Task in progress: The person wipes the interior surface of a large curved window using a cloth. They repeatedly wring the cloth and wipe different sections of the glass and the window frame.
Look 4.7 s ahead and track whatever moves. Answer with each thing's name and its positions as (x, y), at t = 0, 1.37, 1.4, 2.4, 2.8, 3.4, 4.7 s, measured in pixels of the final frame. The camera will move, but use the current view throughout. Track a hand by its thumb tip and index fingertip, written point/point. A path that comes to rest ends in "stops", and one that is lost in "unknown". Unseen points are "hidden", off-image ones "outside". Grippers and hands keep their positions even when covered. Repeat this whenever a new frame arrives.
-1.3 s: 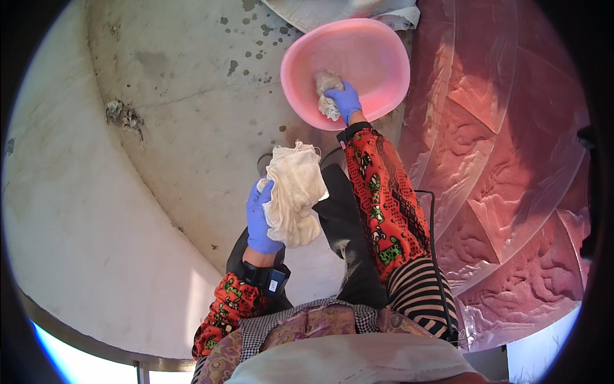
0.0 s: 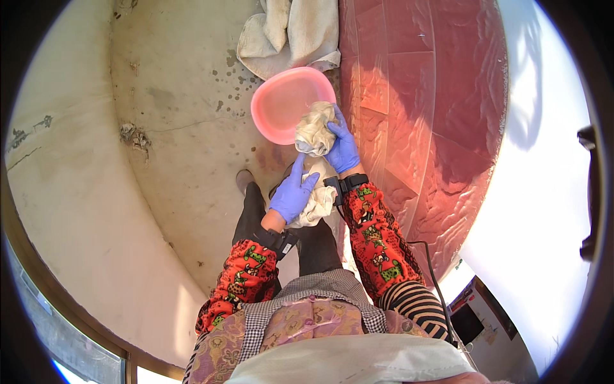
damp beige cloth: (316, 129) (337, 129) (338, 131) (152, 375) outside outside outside
off-white cloth: (316, 200) (273, 290) (274, 293) outside outside outside outside
left hand: (317, 176)/(300, 154) (257, 284)/(248, 260) (258, 288)/(248, 264) outside outside outside outside
right hand: (332, 122)/(329, 106) (350, 96)/(341, 100) (351, 96)/(341, 100) (149, 370)/(143, 352) (133, 380)/(128, 373) outside outside

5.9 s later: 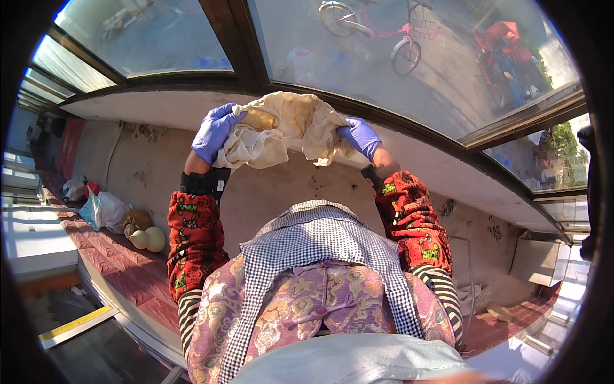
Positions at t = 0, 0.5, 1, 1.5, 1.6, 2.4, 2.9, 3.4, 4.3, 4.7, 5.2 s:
damp beige cloth: (296, 119) (306, 129) (304, 118) (288, 73) (274, 57) (174, 48) (179, 43) (188, 44) (185, 55) (183, 56) (191, 55)
off-white cloth: (251, 149) (275, 163) (265, 163) (235, 142) (209, 143) (159, 103) (160, 89) (174, 88) (164, 88) (162, 85) (178, 87)
left hand: (242, 111)/(244, 113) (271, 124)/(273, 121) (264, 129)/(260, 112) (221, 129)/(230, 120) (211, 139)/(208, 124) (153, 86)/(152, 72) (161, 73)/(160, 62) (173, 66)/(182, 62) (170, 64)/(179, 56) (170, 62)/(177, 54) (185, 61)/(194, 58)
right hand: (337, 131)/(331, 130) (331, 119)/(312, 122) (322, 118)/(308, 109) (307, 69)/(299, 60) (296, 52)/(289, 43) (193, 41)/(189, 37) (184, 25)/(185, 27) (183, 29)/(190, 27) (199, 38)/(196, 40) (194, 55)/(195, 50) (209, 51)/(218, 48)

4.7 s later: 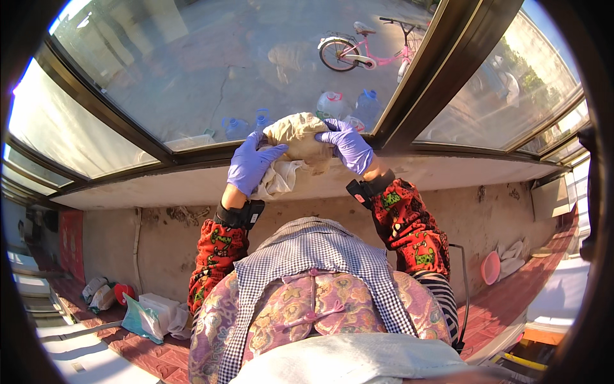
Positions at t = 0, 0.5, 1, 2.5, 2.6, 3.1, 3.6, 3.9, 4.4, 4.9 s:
damp beige cloth: (297, 135) (297, 132) (412, 82) outside outside hidden (110, 43) hidden (96, 38) hidden
off-white cloth: (277, 179) (294, 176) (275, 176) (193, 157) (180, 164) (144, 172) (124, 154) (129, 145) (108, 110) (110, 122)
left hand: (286, 147)/(278, 132) (299, 142)/(299, 136) (257, 155)/(264, 143) (175, 155)/(192, 137) (163, 162)/(178, 144) (129, 177)/(136, 161) (127, 149)/(122, 141) (123, 148)/(121, 142) (124, 108)/(100, 108) (126, 117)/(107, 118)
right hand: (318, 135)/(310, 127) (328, 128)/(330, 122) (402, 91)/(411, 81) outside unknown

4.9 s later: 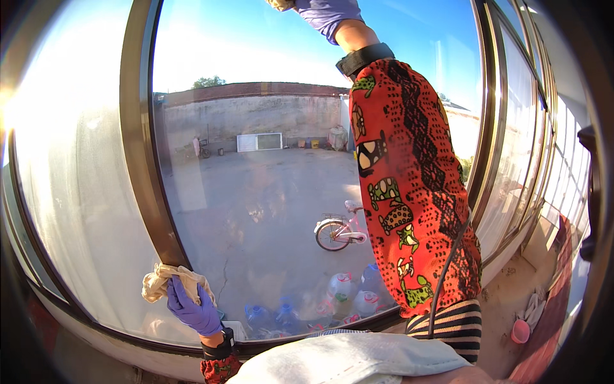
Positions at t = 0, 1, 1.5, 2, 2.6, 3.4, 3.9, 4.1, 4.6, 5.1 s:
damp beige cloth: (281, 4) outside (204, 97) (460, 88) (345, 58) (454, 140) (412, 117) (300, 68) (234, 231) (340, 138)
off-white cloth: (176, 284) (181, 288) (175, 287) (161, 292) (172, 277) (157, 284) (167, 272) (177, 265) (182, 265) (177, 268)
left hand: (196, 286)/(174, 278) (210, 292)/(187, 281) (200, 291)/(176, 281) (173, 293)/(153, 285) (191, 281)/(167, 268) (165, 281)/(148, 266) (194, 277)/(167, 262) (205, 275)/(180, 253) (210, 276)/(186, 255) (200, 275)/(177, 256)
right hand: outside outside (226, 94)/(204, 72) (449, 96)/(460, 88) (339, 81)/(348, 54) (446, 151)/(458, 137) (404, 133)/(419, 112) (306, 72)/(306, 38) (236, 252)/(223, 236) (353, 157)/(353, 128)

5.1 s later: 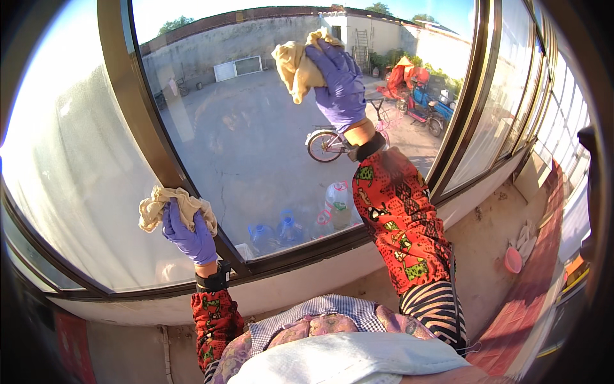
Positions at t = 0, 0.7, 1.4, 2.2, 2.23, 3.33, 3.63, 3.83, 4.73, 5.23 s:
damp beige cloth: (301, 65) (438, 132) (216, 191) (434, 120) (430, 132) (237, 219) (185, 128) (195, 156) (345, 163) (334, 177)
off-white cloth: (176, 209) (164, 227) (170, 221) (160, 230) (160, 231) (173, 221) (175, 221) (177, 222) (173, 224) (159, 233)
left hand: (197, 210)/(173, 199) (176, 228)/(160, 219) (183, 220)/(162, 211) (168, 225)/(157, 215) (170, 224)/(158, 215) (191, 224)/(173, 212) (194, 226)/(176, 212) (192, 226)/(176, 213) (183, 227)/(168, 215) (159, 229)/(170, 232)
right hand: (316, 81)/(312, 55) (431, 129)/(435, 123) (219, 193)/(203, 188) (426, 122)/(438, 114) (421, 137)/(434, 130) (242, 224)/(227, 219) (201, 136)/(184, 120) (202, 172)/(189, 159) (330, 177)/(344, 163) (337, 181)/(339, 167)

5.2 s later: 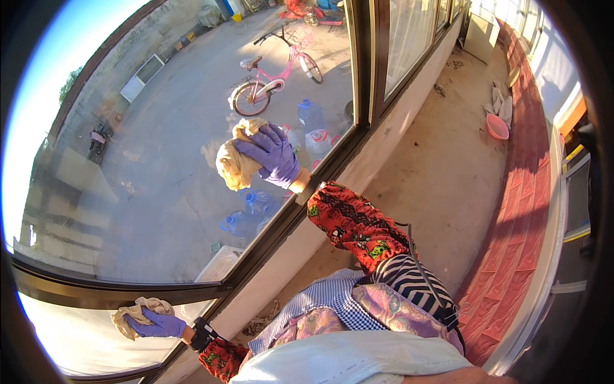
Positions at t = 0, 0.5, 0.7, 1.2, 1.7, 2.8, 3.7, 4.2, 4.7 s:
damp beige cloth: (241, 156) (348, 116) (342, 134) outside (344, 140) (316, 165) (242, 259) (224, 282) (259, 242)
left hand: (138, 312)/(147, 306) (134, 318)/(131, 318) (134, 317)/(131, 318) (134, 315)/(137, 313) (128, 322)/(134, 319) (147, 310)/(142, 308) stops
right hand: (250, 157)/(238, 143) (338, 120)/(348, 114) (333, 129)/(337, 123) outside (343, 139)/(342, 134) (302, 174)/(316, 163) (254, 258)/(241, 254) (233, 278)/(224, 275) (257, 247)/(258, 239)

